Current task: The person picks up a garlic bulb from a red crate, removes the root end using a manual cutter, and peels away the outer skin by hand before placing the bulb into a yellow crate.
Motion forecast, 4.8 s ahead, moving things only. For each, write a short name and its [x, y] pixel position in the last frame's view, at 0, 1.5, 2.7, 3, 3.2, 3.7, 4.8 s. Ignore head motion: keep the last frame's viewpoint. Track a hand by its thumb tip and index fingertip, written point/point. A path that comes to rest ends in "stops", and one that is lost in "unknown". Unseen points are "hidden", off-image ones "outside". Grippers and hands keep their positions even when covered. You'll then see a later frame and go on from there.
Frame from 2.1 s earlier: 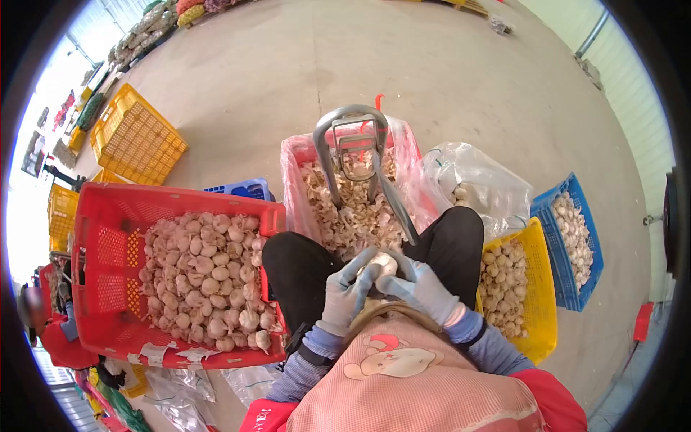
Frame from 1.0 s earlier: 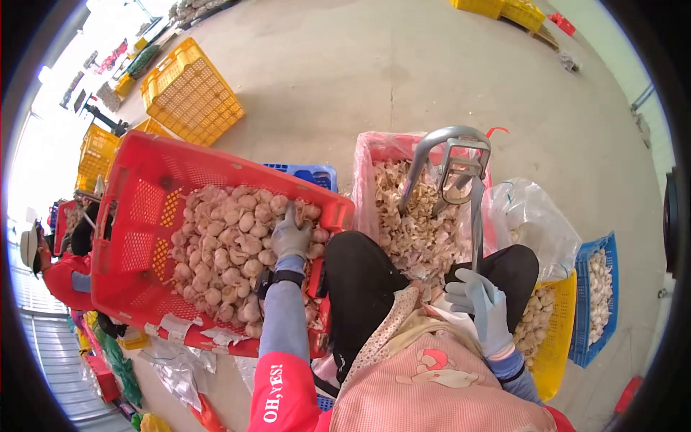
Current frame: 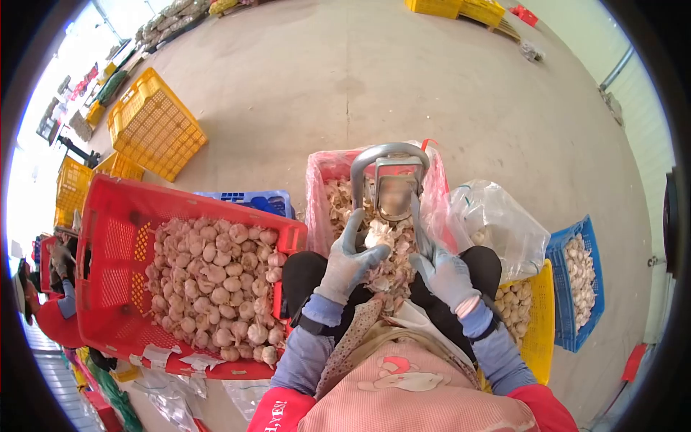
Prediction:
garlic bulb: [379, 238] [386, 259] [508, 256] hidden hidden hidden hidden
left hand: [388, 247]/[360, 211] [390, 274]/[380, 242] [506, 271]/[499, 226] [425, 266]/[423, 245] [249, 265]/[246, 258] [244, 231]/[237, 221] [382, 238]/[387, 223]
right hand: [420, 256]/[428, 240] [414, 267]/[425, 252] [422, 258]/[412, 248] [414, 253]/[417, 244] [413, 253]/[416, 243] [413, 255]/[412, 243] [429, 277]/[425, 275]

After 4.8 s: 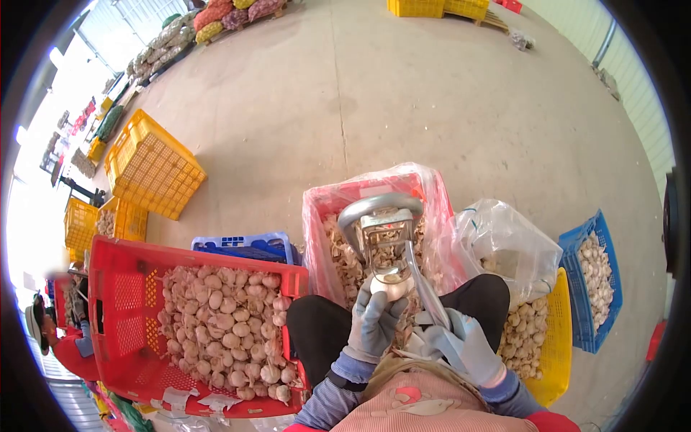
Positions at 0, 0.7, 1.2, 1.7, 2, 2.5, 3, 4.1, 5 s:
garlic bulb: [390, 286] [414, 323] [437, 331] [379, 329] [386, 298] [400, 320] [406, 344] [411, 363] [505, 308]
left hand: [377, 294]/[383, 272] [411, 336]/[408, 311] [405, 371]/[399, 344] [379, 333]/[378, 311] [387, 299]/[384, 282] [402, 333]/[388, 302] [406, 354]/[399, 324] [410, 352]/[416, 344] [384, 340]/[389, 339]
right hand: [427, 332]/[423, 327] [423, 336]/[420, 315] [460, 313]/[426, 336] [427, 302]/[433, 284] [439, 316]/[429, 306] [410, 346]/[416, 312] [422, 359]/[413, 332] [420, 382]/[415, 351] [507, 319]/[512, 296]

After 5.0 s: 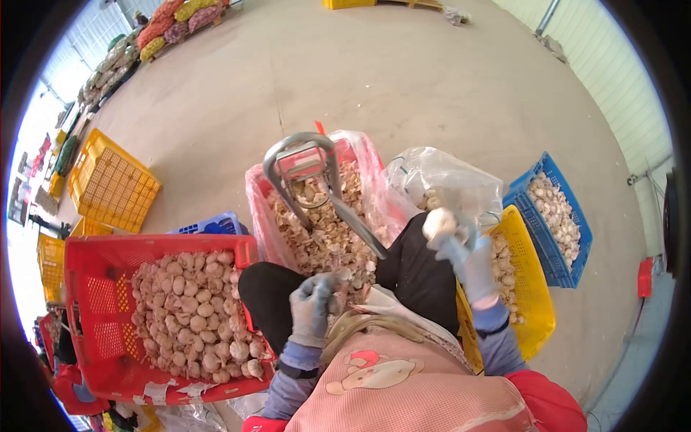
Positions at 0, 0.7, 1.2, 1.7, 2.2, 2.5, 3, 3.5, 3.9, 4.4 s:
metal garlic cutter with lever: [311, 184] [311, 184] [326, 179] [310, 176] [307, 174] [320, 184] [312, 183] [317, 180] [307, 173] [313, 181]
garlic bulb: hidden hidden [227, 264] [315, 221] [322, 224] [323, 223] [364, 262] [326, 265] [317, 230] [342, 260]
left hand: [326, 278]/[333, 279] [206, 277]/[196, 268] [236, 274]/[220, 246] [325, 229]/[295, 201] [321, 226]/[308, 203] [321, 225]/[320, 211] [348, 275]/[339, 260] [330, 263]/[320, 246] [322, 228]/[309, 213] [329, 253]/[338, 245]
right hand: [442, 232]/[444, 213] [351, 316]/[347, 292] [352, 241]/[352, 234] [353, 257]/[356, 254] [360, 247]/[360, 250] [355, 247]/[364, 224] [369, 260]/[365, 258] [355, 237]/[364, 224] [357, 245]/[364, 245] [348, 273]/[345, 264]

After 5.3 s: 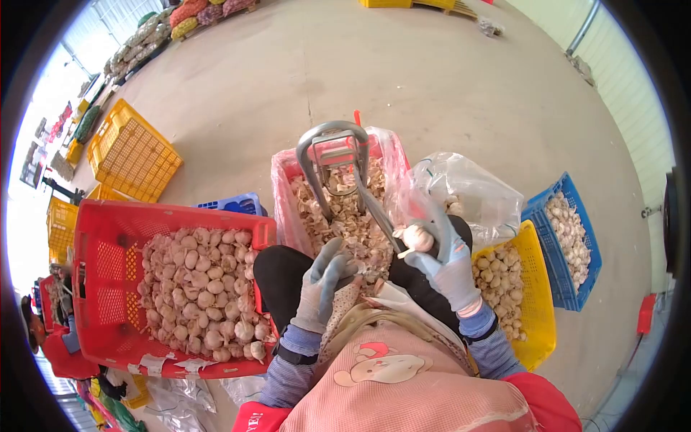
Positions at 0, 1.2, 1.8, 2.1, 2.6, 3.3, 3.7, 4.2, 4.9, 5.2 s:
garlic bulb: hidden hidden [269, 265] [338, 262] [338, 223] [345, 206] [343, 210] [385, 260] [335, 253] [337, 225]
left hand: [340, 257]/[339, 242] [225, 267]/[218, 250] [283, 276]/[266, 245] [347, 276]/[333, 235] [346, 234]/[333, 208] [353, 210]/[350, 204] [349, 213]/[345, 201] [369, 263]/[367, 257] [339, 259]/[333, 236] [328, 232]/[326, 213]
right hand: [415, 254]/[427, 207] [450, 212]/[452, 204] [342, 266]/[336, 256] [348, 248]/[339, 263] [373, 238]/[385, 231] [386, 243]/[386, 240] [370, 234]/[383, 225] [382, 264]/[375, 249] [386, 215]/[389, 202] [388, 223]/[378, 225]

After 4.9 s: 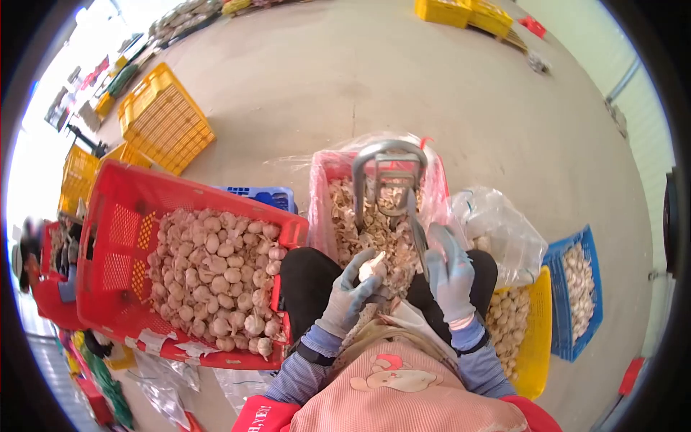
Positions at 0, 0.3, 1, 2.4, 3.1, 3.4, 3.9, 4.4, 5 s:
garlic bulb: [371, 271] [378, 243] [388, 272] hidden hidden hidden hidden hidden hidden
garlic bulb: hidden hidden hidden hidden hidden hidden hidden [234, 247] [382, 236]
clear plastic bag with garlic: [498, 233] [498, 233] [498, 233] [494, 235] [488, 227] [471, 218] [485, 233] stops
left hand: [376, 278]/[371, 253] [370, 250]/[368, 228] [374, 276]/[385, 258] [367, 297]/[368, 291] [345, 287]/[346, 277] [226, 266]/[224, 261] [229, 249]/[223, 236] [224, 247]/[228, 231] [385, 247]/[380, 223]
right hand: [434, 247]/[438, 234] [437, 256]/[423, 254] [393, 286]/[404, 253] [487, 281]/[498, 253] [478, 230]/[482, 229] [466, 197]/[464, 195] [411, 252]/[416, 242] [411, 252]/[421, 243] [423, 270]/[418, 264]

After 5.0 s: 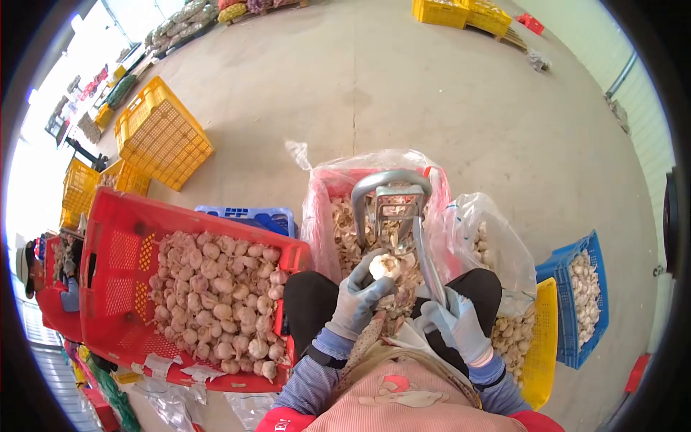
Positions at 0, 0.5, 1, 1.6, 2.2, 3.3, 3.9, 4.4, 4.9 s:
garlic bulb: [384, 268] [393, 261] [392, 283] [408, 320] [403, 322] [394, 335] [411, 332] [454, 310] [496, 285]
left hand: [387, 281]/[382, 253] [390, 268]/[393, 259] [396, 297]/[393, 268] [402, 329]/[401, 308] [408, 341]/[399, 309] [398, 352]/[393, 320] [401, 354]/[395, 316] [407, 357]/[414, 338] [301, 305]/[296, 291]
right hand: [426, 305]/[421, 296] [429, 310]/[426, 297] [429, 304]/[435, 276] [421, 298]/[399, 301] [420, 306]/[401, 325] [408, 332]/[392, 331] [429, 320]/[405, 329] [402, 343]/[391, 336] [505, 278]/[495, 274]

